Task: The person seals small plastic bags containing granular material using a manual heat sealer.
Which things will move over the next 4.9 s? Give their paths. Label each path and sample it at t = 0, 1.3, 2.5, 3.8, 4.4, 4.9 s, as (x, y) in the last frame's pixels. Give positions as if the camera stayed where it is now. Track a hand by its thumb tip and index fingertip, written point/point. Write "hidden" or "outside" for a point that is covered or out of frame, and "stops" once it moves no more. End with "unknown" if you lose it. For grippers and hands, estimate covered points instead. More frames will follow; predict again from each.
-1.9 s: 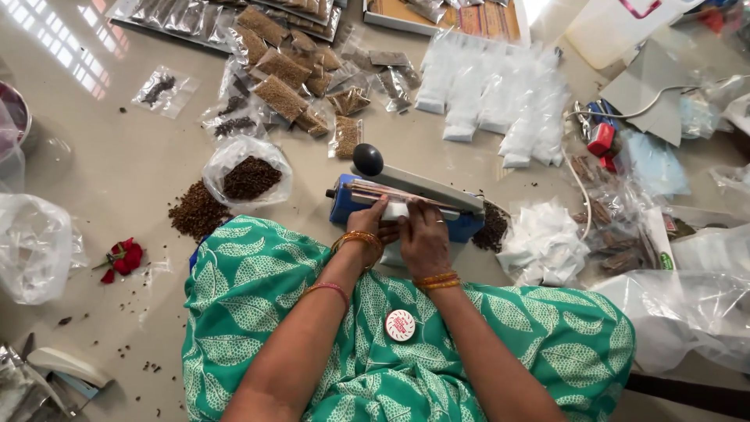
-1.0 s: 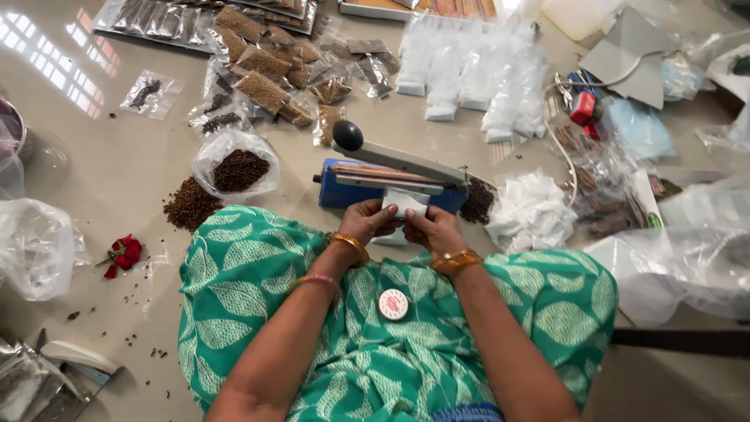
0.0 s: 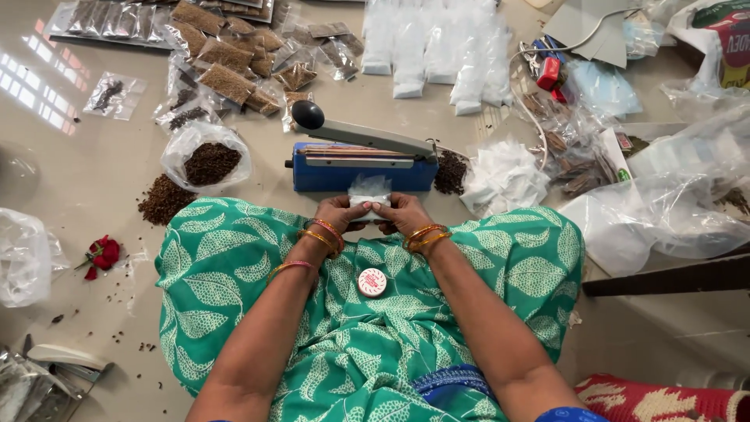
small clear bag of white granules: hidden (369, 198) (369, 190) (367, 186) (377, 179) (363, 185)
left hand: (367, 204)/(367, 204) (346, 188)/(346, 190) (351, 175)/(350, 177) (354, 180)/(356, 189) (340, 173)/(344, 178) (337, 176)/(342, 179)
right hand: (373, 205)/(374, 208) (383, 204)/(388, 202) (383, 186)/(380, 187) (395, 169)/(397, 176) (240, 125)/(261, 107) (232, 122)/(263, 120)

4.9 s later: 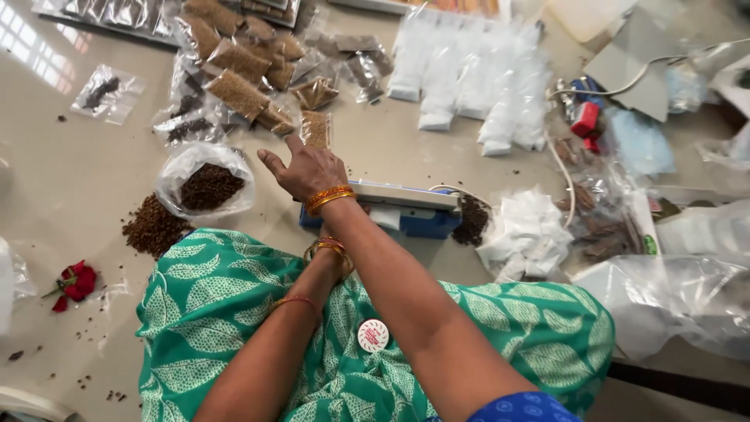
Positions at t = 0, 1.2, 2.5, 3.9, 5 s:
blue heat sealer with grey lever arm: (384, 199) (400, 211) stops
small clear bag of white granules: (384, 217) hidden (406, 257) hidden hidden
left hand: (358, 204)/(362, 207) (352, 199)/(371, 217) (404, 264)/(400, 259) (380, 240)/(376, 236) (364, 213)/(363, 220)
right hand: (259, 154)/(292, 147) (363, 241)/(368, 213) (414, 264)/(409, 262) (410, 245)/(412, 241) (401, 222)/(402, 228)

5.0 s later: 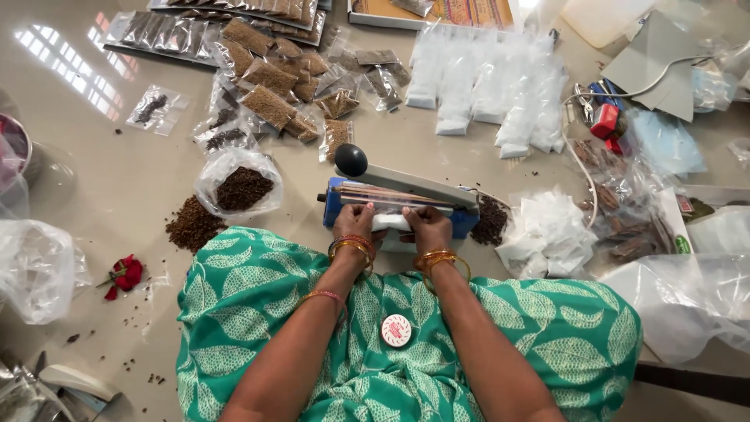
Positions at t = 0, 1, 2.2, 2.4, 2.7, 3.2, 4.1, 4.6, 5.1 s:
small clear bag of white granules: (390, 218) (405, 219) (397, 210) (396, 210) (399, 216) (408, 231) hidden hidden hidden
left hand: (370, 202)/(370, 210) (383, 219)/(391, 217) (384, 209)/(393, 216) (385, 210)/(393, 215) (382, 214)/(386, 219) (390, 225)/(390, 230) (388, 229)/(380, 224) (385, 218)/(381, 217) (383, 211)/(384, 214)
right hand: (405, 208)/(407, 214) (278, 163)/(296, 141) (403, 213)/(404, 193) (401, 220)/(408, 202) (428, 207)/(433, 219) (423, 228)/(419, 229) (413, 235)/(425, 223) (418, 223)/(421, 222) (413, 212)/(413, 216)

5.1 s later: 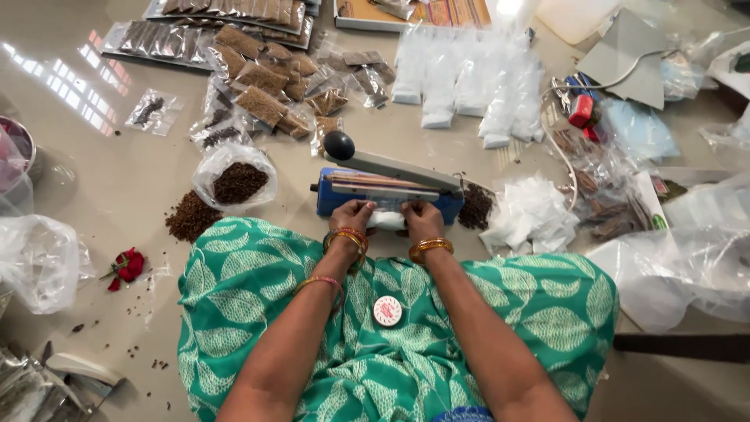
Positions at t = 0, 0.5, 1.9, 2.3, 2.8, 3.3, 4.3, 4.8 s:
small clear bag of white granules: (387, 216) (386, 207) (385, 208) (385, 206) (392, 216) (400, 227) (399, 235) hidden
left hand: (372, 202)/(374, 206) (372, 194)/(375, 209) (359, 201)/(368, 201) (373, 202)/(376, 206) (353, 197)/(372, 217) (396, 233)/(395, 229) (396, 237)/(396, 234) (374, 227)/(368, 224)
right hand: (401, 202)/(401, 207) (402, 193)/(404, 197) (278, 148)/(299, 140) (371, 201)/(377, 172) (363, 220)/(365, 197) (417, 229)/(414, 233) (401, 238)/(403, 239) (446, 228)/(453, 219)

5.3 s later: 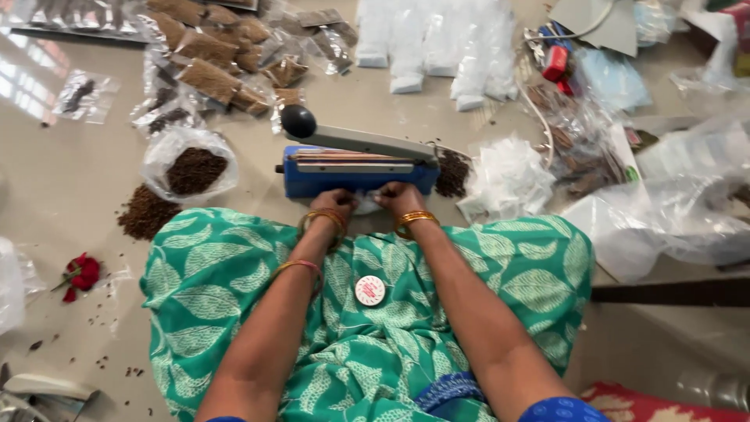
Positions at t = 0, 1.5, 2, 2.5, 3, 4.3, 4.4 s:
small clear bag of white granules: (367, 202) (363, 192) (365, 199) (360, 196) (362, 193) (349, 188) (352, 191)
left hand: (357, 203)/(350, 197) (361, 201)/(356, 191) (355, 192)/(355, 189) (342, 181)/(348, 187) (343, 179)/(350, 197) (354, 191)/(359, 195) (354, 193)/(360, 196)
right hand: (375, 199)/(381, 195) (371, 200)/(372, 200) (377, 189)/(378, 193) (375, 187)/(379, 188) (378, 181)/(383, 183) (350, 190)/(351, 173) (363, 191)/(361, 183)

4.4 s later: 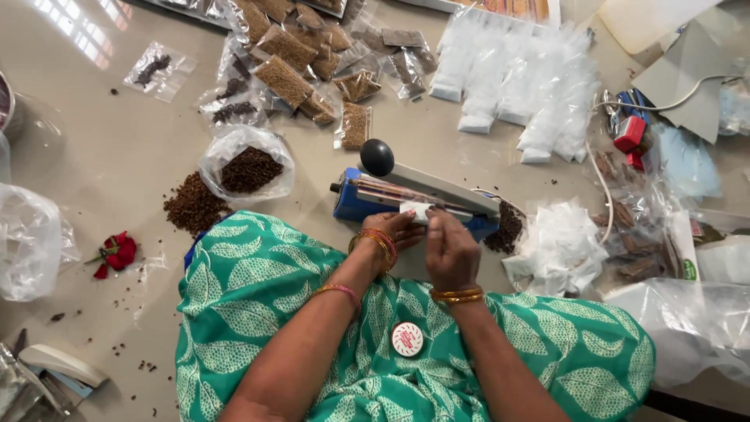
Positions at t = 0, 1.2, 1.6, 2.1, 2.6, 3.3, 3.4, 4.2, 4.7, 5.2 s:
small clear bag of white granules: (415, 212) (414, 203) (418, 205) (424, 208) (430, 212) (422, 239) (422, 239) hidden hidden hidden
left hand: (411, 212)/(414, 215) (410, 196)/(415, 198) (408, 203)/(408, 206) (393, 190)/(404, 204) (420, 211)/(420, 210) (423, 241)/(421, 237) (423, 238)/(420, 234) (437, 291)/(412, 283) (413, 286)/(398, 282) (419, 283)/(402, 284)
right hand: (435, 219)/(432, 209) (297, 142)/(318, 127) (368, 186)/(389, 145) (398, 218)/(409, 189) (462, 218)/(457, 223) (437, 241)/(435, 243) (437, 241)/(435, 242) (556, 223)/(570, 215) (466, 130)/(481, 81) (462, 127)/(468, 114)

